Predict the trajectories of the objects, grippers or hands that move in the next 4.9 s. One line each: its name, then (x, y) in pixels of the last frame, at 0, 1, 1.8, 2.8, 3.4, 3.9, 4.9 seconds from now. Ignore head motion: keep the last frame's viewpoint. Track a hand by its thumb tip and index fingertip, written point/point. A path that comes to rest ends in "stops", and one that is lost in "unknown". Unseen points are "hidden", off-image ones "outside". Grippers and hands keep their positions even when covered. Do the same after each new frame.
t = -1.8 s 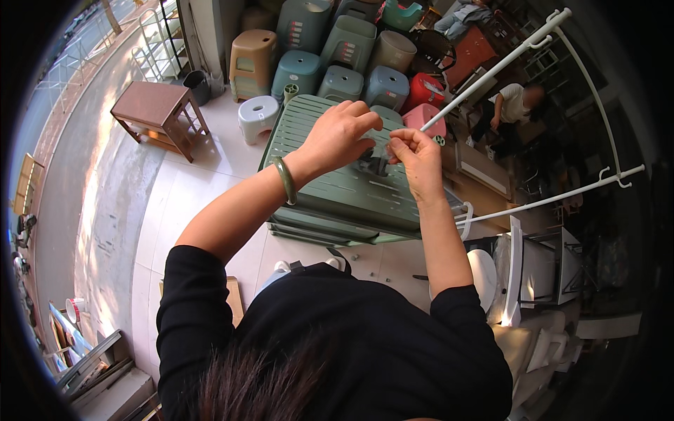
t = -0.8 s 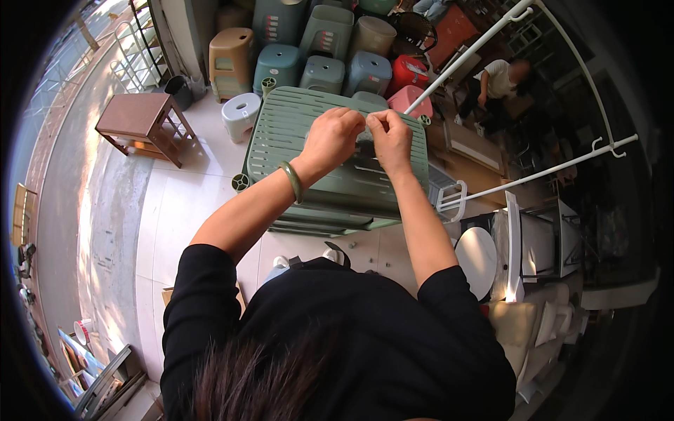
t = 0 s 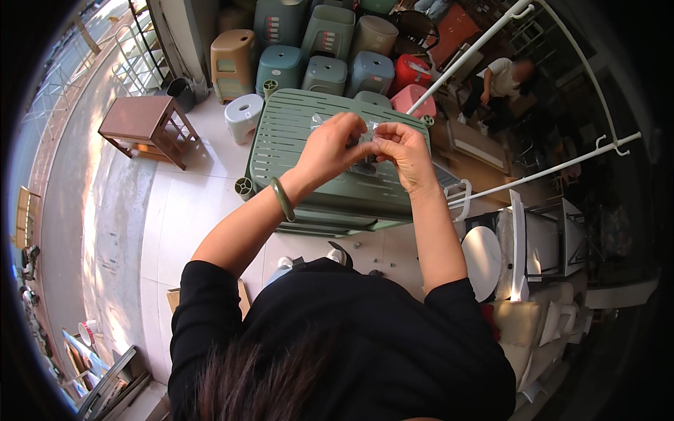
clear plastic bag of caster wheels: (364, 149) (374, 139) (384, 164) (365, 153) (387, 162) (370, 158) (369, 162)
left hand: (368, 143)/(359, 131) (372, 133)/(368, 128) (382, 141)/(382, 138) (358, 162)/(362, 161) (377, 173)/(379, 145) (358, 170)/(361, 142) (350, 172)/(353, 138)
right hand: (374, 139)/(373, 131) (380, 153)/(374, 162) (393, 144)/(394, 140) (408, 128)/(412, 131) (425, 141)/(424, 138) (397, 166)/(389, 162) (397, 171)/(388, 157)

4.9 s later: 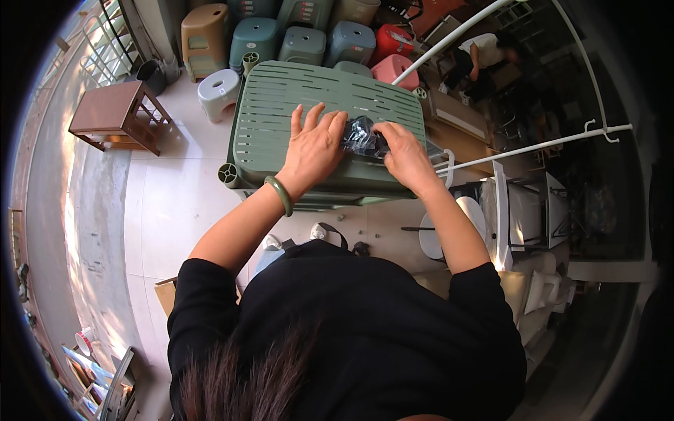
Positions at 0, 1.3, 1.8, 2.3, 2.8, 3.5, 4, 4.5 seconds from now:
clear plastic bag of caster wheels: (361, 138) (381, 141) (394, 148) stops
black caster wheel: hidden (390, 129) (413, 102) (449, 101) (435, 83) (430, 86) (423, 89) (423, 94)
left hand: (341, 149)/(345, 113) (385, 143)/(368, 116) (376, 74)/(396, 99) (427, 84)/(430, 119) (405, 138)/(396, 137) (420, 85)/(408, 82) (424, 89)/(415, 90) (429, 93)/(415, 93)
right hand: (392, 147)/(382, 134) (377, 133)/(376, 129) (424, 121)/(422, 77) (450, 98)/(433, 84) (428, 79)/(423, 75) (423, 93)/(419, 76) (423, 100)/(418, 82) (427, 102)/(419, 85)

